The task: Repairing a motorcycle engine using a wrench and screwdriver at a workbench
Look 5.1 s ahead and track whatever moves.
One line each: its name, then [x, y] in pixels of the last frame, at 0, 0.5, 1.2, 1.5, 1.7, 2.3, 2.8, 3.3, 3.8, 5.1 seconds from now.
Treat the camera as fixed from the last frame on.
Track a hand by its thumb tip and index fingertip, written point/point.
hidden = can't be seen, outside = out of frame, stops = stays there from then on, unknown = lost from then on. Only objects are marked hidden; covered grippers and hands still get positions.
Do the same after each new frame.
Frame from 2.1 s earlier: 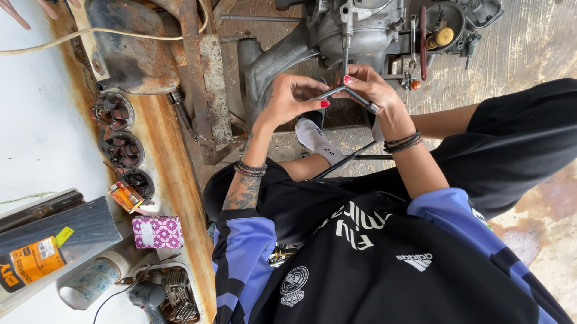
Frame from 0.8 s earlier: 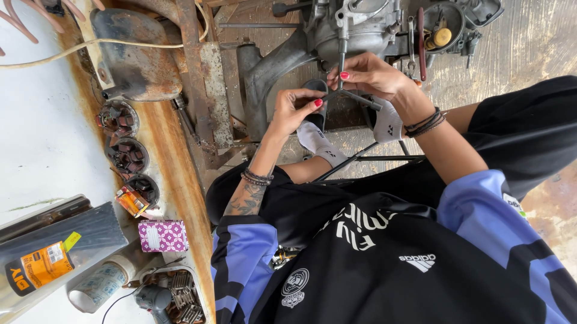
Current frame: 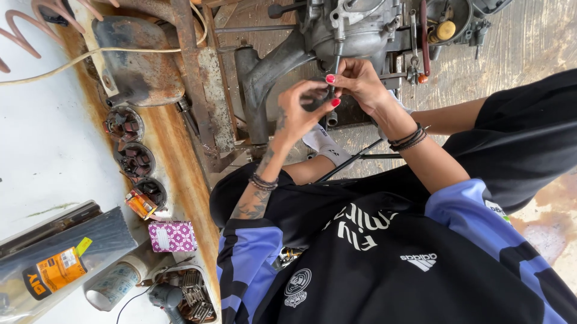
Y-shaped socket wrench: [332, 90] [341, 92] [338, 91] [339, 92] [341, 91] [342, 94] [349, 91] [340, 91] [333, 92] [330, 96]
left hand: [338, 104]/[328, 86] [326, 109]/[332, 97] [324, 106]/[323, 89] [325, 81]/[322, 82] [338, 94]/[329, 81] [351, 72]/[339, 73] [350, 72]/[347, 66] [323, 67]/[326, 71] [341, 64]/[335, 76] [306, 88]/[306, 86]
right hand: [329, 79]/[337, 80] [336, 73]/[343, 75] [339, 83]/[327, 86] [340, 82]/[333, 87] [335, 82]/[337, 87] [359, 84]/[346, 88] [361, 104]/[360, 96] [354, 100]/[350, 100] [330, 113]/[338, 91] [346, 88]/[316, 90]

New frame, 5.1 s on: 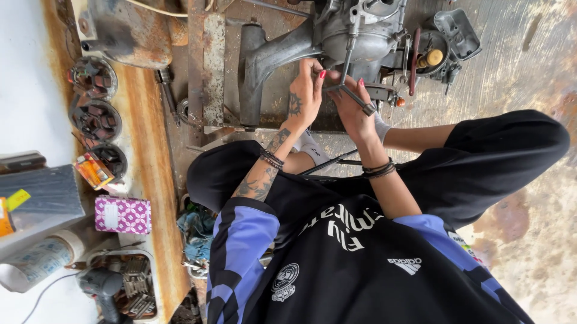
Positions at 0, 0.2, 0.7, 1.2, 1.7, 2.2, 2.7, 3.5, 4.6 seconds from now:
Y-shaped socket wrench: [343, 85] [351, 84] [350, 72] [358, 117] [391, 129] [388, 136] stops
left hand: [322, 72]/[319, 72] [314, 59]/[316, 57] [315, 62]/[318, 61] [352, 54]/[334, 47] [353, 35]/[349, 44] [365, 45]/[344, 48] [359, 38]/[349, 60] [374, 43]/[351, 44] [359, 37]/[351, 47]
right hand: [360, 80]/[332, 75] [359, 74]/[346, 85] [337, 68]/[352, 87] [348, 113]/[360, 124] [380, 132]/[391, 143] [379, 136]/[383, 144] stops

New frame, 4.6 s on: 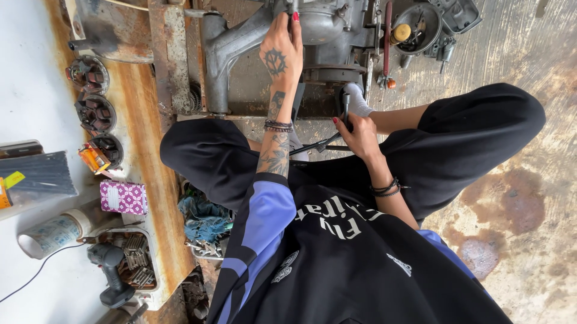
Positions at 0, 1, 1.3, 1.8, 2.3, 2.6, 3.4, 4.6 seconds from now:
Y-shaped socket wrench: [346, 121] [306, 77] [291, 70] [287, 71] [281, 70] [289, 74] [286, 60] [295, 62]
left hand: [293, 17]/[291, 29] [300, 99]/[297, 95] [279, 82]/[282, 83] [276, 81]/[281, 83] [269, 77]/[279, 85] [282, 84]/[284, 80] [278, 64]/[286, 66] [282, 43]/[299, 49]
right hand: [335, 119]/[343, 127] [301, 79]/[299, 77] [289, 69]/[288, 66] [284, 71]/[283, 73] [290, 77]/[290, 74] [298, 80]/[294, 76] [270, 82]/[261, 64] [297, 72]/[302, 53]

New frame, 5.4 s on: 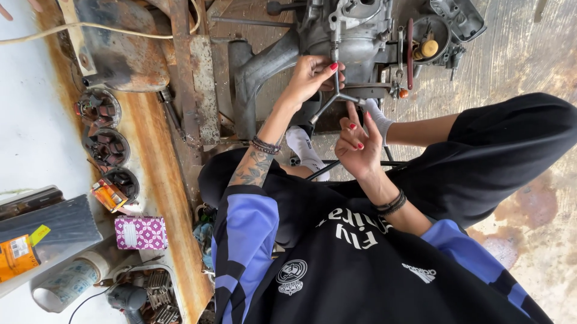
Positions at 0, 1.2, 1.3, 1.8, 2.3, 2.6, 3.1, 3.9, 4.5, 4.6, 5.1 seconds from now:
Y-shaped socket wrench: [338, 94] [328, 95] [327, 95] [330, 95] [333, 95] [321, 96] [329, 96] [334, 98] [328, 98] stops
left hand: [339, 70]/[344, 68] [335, 64]/[339, 62] [335, 65]/[339, 62] [339, 62]/[342, 63] [337, 61]/[343, 63] [333, 58]/[342, 61] [337, 63]/[345, 60] [339, 61]/[349, 58] [333, 57]/[346, 54] stops
right hand: [366, 114]/[350, 102] [301, 165]/[316, 109] [304, 167]/[304, 125] [378, 125]/[363, 112] [379, 124]/[358, 112] [366, 177]/[338, 155] [354, 109]/[327, 108] [392, 129]/[369, 124] [362, 134]/[341, 120] [369, 120]/[338, 112] [386, 121]/[355, 113]

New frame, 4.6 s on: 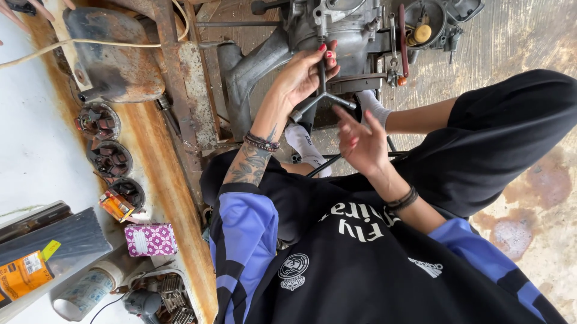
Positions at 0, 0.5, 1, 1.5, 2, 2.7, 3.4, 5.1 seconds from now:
Y-shaped socket wrench: [324, 93] [323, 92] [325, 92] [325, 93] [341, 85] [332, 91] [338, 104] [479, 158]
small metal bolt: hidden hidden hidden hidden hidden hidden [322, 37] [431, 161]
left hand: [325, 52]/[337, 48] [326, 50]/[338, 46] [325, 54]/[338, 49] [324, 55]/[334, 50] [327, 51]/[338, 49] [330, 51]/[337, 49] [327, 38]/[322, 44] [435, 168]/[430, 153]
right hand: [364, 112]/[334, 107] [382, 113]/[350, 106] [359, 124]/[335, 119] [372, 113]/[357, 110] [395, 118]/[373, 115] [343, 103]/[336, 89] [347, 110]/[341, 102] [444, 163]/[442, 159]

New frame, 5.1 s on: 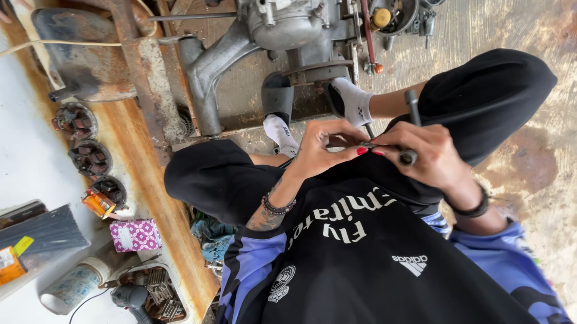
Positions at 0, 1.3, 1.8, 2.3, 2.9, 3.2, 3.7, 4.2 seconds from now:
Y-shaped socket wrench: [408, 140] hidden hidden hidden [427, 72] [416, 66] [317, 75] [160, 88]
left hand: [371, 152]/[368, 137] outside outside/[360, 1] [335, 20]/[335, 26] [307, 73]/[308, 78] [170, 131]/[171, 134] [131, 180]/[138, 170] [126, 255]/[128, 247]

